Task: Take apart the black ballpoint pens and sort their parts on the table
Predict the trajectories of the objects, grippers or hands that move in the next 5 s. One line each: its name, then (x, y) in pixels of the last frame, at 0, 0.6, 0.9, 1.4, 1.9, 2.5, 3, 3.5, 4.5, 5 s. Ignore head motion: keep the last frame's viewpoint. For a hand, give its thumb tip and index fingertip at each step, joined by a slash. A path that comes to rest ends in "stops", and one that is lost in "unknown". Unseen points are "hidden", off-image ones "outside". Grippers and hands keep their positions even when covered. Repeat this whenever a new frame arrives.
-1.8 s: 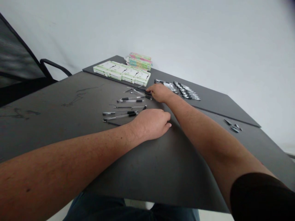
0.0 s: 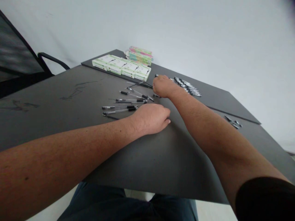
thin black ink refill: (147, 85) (200, 94) (202, 101) (200, 104) (206, 104) (228, 104) (229, 104) (224, 106) (196, 118) (236, 104)
clear pen barrel with black grip: (131, 95) (131, 95) (131, 95) (135, 96) (158, 89) (169, 98) (170, 98) (168, 99) (169, 112) (207, 95)
left hand: (167, 120)/(162, 120) (162, 111)/(161, 112) (131, 85)/(133, 88) (129, 96)/(130, 98) (162, 90)/(162, 86) (174, 100)/(165, 94) (174, 101)/(164, 95) (172, 102)/(163, 95) (179, 122)/(172, 116) (176, 118)/(171, 110)
right hand: (154, 86)/(153, 84) (196, 103)/(195, 104) (197, 109)/(194, 104) (195, 111)/(191, 106) (192, 111)/(194, 111) (202, 105)/(206, 104) (204, 104)/(207, 104) (205, 103)/(203, 109) (179, 124)/(180, 126) (209, 108)/(210, 110)

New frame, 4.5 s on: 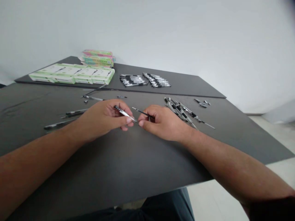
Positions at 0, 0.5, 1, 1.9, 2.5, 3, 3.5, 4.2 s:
thin black ink refill: (147, 114) (176, 90) (231, 106) (227, 91) (173, 91) (168, 85) (169, 100) (167, 99)
clear pen barrel with black grip: (125, 114) (162, 87) (224, 107) (224, 109) stops
left hand: (137, 122)/(131, 117) (135, 118)/(131, 110) (133, 119)/(131, 115) (131, 123)/(130, 120) (132, 132)/(133, 133) stops
right hand: (140, 123)/(142, 124) (168, 99)/(170, 101) (227, 112)/(228, 114) (219, 97)/(220, 100) (172, 95)/(170, 97) (166, 92)/(165, 94) (171, 104)/(169, 105) (168, 102)/(169, 103)

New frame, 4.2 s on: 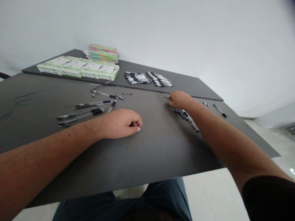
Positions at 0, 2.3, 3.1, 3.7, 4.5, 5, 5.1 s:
thin black ink refill: (169, 98) hidden hidden (213, 88) (196, 99) (194, 106) (194, 106)

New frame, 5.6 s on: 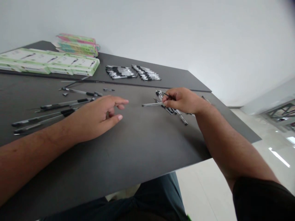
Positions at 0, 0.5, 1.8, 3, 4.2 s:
thin black ink refill: (170, 96) (134, 100) (158, 81) hidden hidden
clear pen barrel with black grip: (156, 104) (120, 112) stops
left hand: (121, 117)/(126, 106) (121, 116)/(121, 119) stops
right hand: (165, 104)/(164, 104) (126, 107)/(129, 104) (154, 80)/(152, 80) (164, 84)/(158, 79) (162, 98)/(161, 99)

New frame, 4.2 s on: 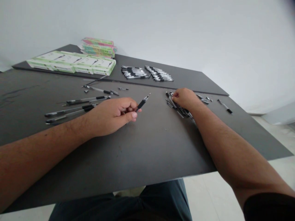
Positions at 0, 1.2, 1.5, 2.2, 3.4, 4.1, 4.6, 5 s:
small silver pen tip cone: (172, 96) (157, 99) (155, 100) (151, 106) (152, 108) (151, 109) (151, 109) (149, 112)
left hand: (137, 115)/(135, 115) (133, 112)/(134, 112) (133, 113)/(135, 112) (133, 113)/(136, 114) (133, 114)/(137, 114) (133, 113)/(137, 113) (132, 112)/(136, 112) (132, 115)/(135, 116)
right hand: (174, 98)/(173, 100) (155, 101)/(155, 99) (155, 101)/(154, 101) (152, 106)/(149, 108) (150, 110)/(156, 113) (149, 111)/(153, 115) (149, 110)/(153, 114) (148, 113)/(152, 117)

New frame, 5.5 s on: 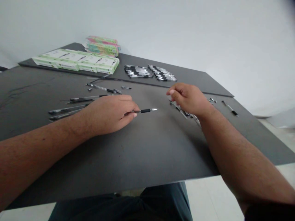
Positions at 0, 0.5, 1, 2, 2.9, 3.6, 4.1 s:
clear pen barrel with black grip: (137, 112) (136, 111) (136, 112) (136, 107) (136, 106) (137, 106) (158, 83)
small silver pen tip cone: (155, 109) (154, 108) (154, 109) (153, 101) hidden hidden hidden
clear pen cap with black clip: hidden (173, 104) (173, 104) (163, 94) (154, 101) (155, 101) (172, 81)
left hand: (134, 114)/(136, 115) (134, 113)/(136, 113) (134, 113)/(136, 114) (133, 110)/(136, 110) (133, 108)/(136, 110) (134, 108)/(137, 111) (131, 104)/(132, 97)
right hand: (169, 93)/(167, 97) (184, 97)/(182, 99) (177, 107)/(174, 107) (161, 95)/(167, 92) (154, 100)/(155, 101) (151, 100)/(154, 101) (168, 79)/(172, 80)

